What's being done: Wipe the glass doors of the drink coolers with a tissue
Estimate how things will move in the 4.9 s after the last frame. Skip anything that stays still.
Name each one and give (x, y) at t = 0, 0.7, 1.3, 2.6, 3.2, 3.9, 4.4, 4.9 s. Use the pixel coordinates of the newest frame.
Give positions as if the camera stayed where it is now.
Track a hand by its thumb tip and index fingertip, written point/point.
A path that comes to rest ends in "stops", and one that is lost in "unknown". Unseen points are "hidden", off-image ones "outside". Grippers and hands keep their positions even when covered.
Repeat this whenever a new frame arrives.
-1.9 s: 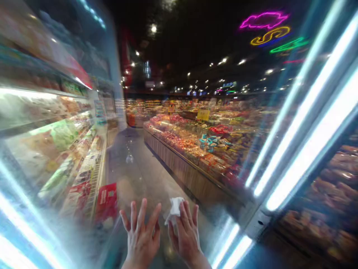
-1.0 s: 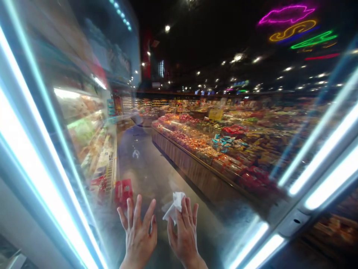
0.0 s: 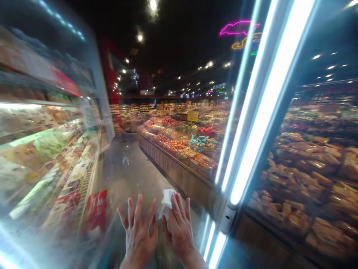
white tissue: (167, 200) (168, 197) (139, 191) (117, 198) (185, 186) (194, 187) (186, 181) (128, 192)
left hand: (153, 217)/(155, 202) (148, 213)/(151, 199) (102, 216)/(92, 204) (91, 225)/(82, 210) (136, 210)/(133, 197) (154, 207)/(159, 194) (131, 207)/(129, 195) (92, 215)/(78, 203)
right hand: (169, 214)/(164, 203) (168, 209)/(167, 195) (131, 211)/(133, 196) (120, 212)/(116, 195) (171, 203)/(183, 187) (187, 202)/(195, 187) (172, 199)/(182, 184) (125, 211)/(123, 195)

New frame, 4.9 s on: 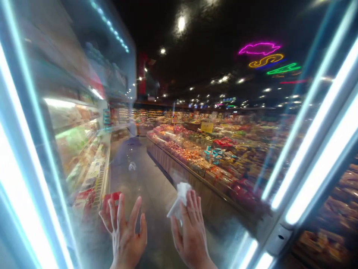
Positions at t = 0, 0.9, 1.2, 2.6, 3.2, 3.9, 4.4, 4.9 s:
white tissue: (181, 196) (193, 199) (187, 202) (242, 194) (203, 193) (153, 200) (191, 189) (206, 200)
left hand: (140, 214)/(139, 199) (132, 222)/(128, 205) (149, 218)/(150, 202) (188, 211)/(198, 198) (153, 211)/(156, 196) (113, 219)/(108, 202) (129, 218)/(125, 201) (172, 210)/(179, 194)
right hand: (176, 214)/(182, 197) (176, 215)/(189, 200) (184, 217)/(194, 199) (226, 210)/(244, 194) (187, 211)/(201, 195) (145, 216)/(149, 200) (170, 207)/(186, 193) (201, 212)/(213, 198)

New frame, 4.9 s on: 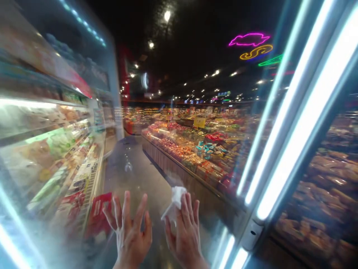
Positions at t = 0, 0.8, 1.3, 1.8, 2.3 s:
white tissue: (176, 200) (207, 194) (181, 181) (102, 188) (100, 176)
left hand: (143, 212)/(144, 197) (161, 211)/(168, 197) (118, 212)/(114, 197) (77, 212)/(60, 198) (68, 197)/(49, 179)
right hand: (173, 212)/(180, 198) (198, 207)/(208, 191) (162, 204)/(170, 189) (105, 204)/(101, 189) (102, 191)/(97, 174)

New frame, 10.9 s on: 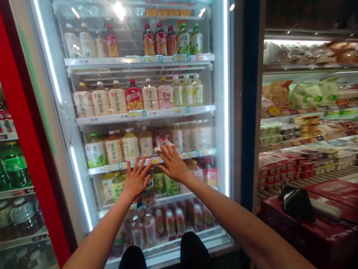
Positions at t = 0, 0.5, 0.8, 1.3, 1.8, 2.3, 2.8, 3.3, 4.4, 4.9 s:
white tissue: (162, 149) (165, 152) (165, 159) (167, 150) (168, 157) (163, 167) (164, 173) (165, 175) (165, 172) (165, 171)
right hand: (159, 170)/(156, 156) (162, 169)/(159, 154) (160, 177)/(155, 163) (162, 165)/(161, 150) (161, 175)/(158, 161) (158, 182)/(154, 168) (164, 186)/(159, 174) (162, 190)/(155, 179) (164, 187)/(156, 177) (164, 184)/(158, 173)

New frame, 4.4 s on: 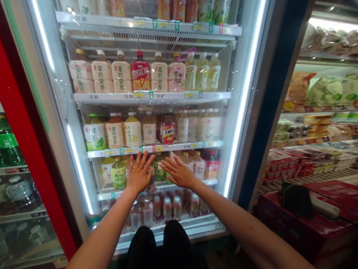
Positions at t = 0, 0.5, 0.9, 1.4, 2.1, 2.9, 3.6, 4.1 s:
white tissue: (169, 160) (169, 159) (172, 166) (179, 154) (189, 156) (156, 136) (141, 162) (154, 147)
left hand: (152, 169)/(153, 156) (152, 169)/(153, 156) (152, 169)/(153, 156) (152, 169)/(154, 156) (152, 169)/(154, 156) (131, 166)/(131, 153) (123, 167)/(123, 153) (136, 159)/(138, 144)
right hand: (167, 175)/(160, 165) (168, 172)/(162, 160) (167, 177)/(162, 165) (174, 168)/(171, 154) (180, 168)/(182, 155) (148, 155)/(146, 138) (143, 182)/(131, 170) (159, 164)/(149, 151)

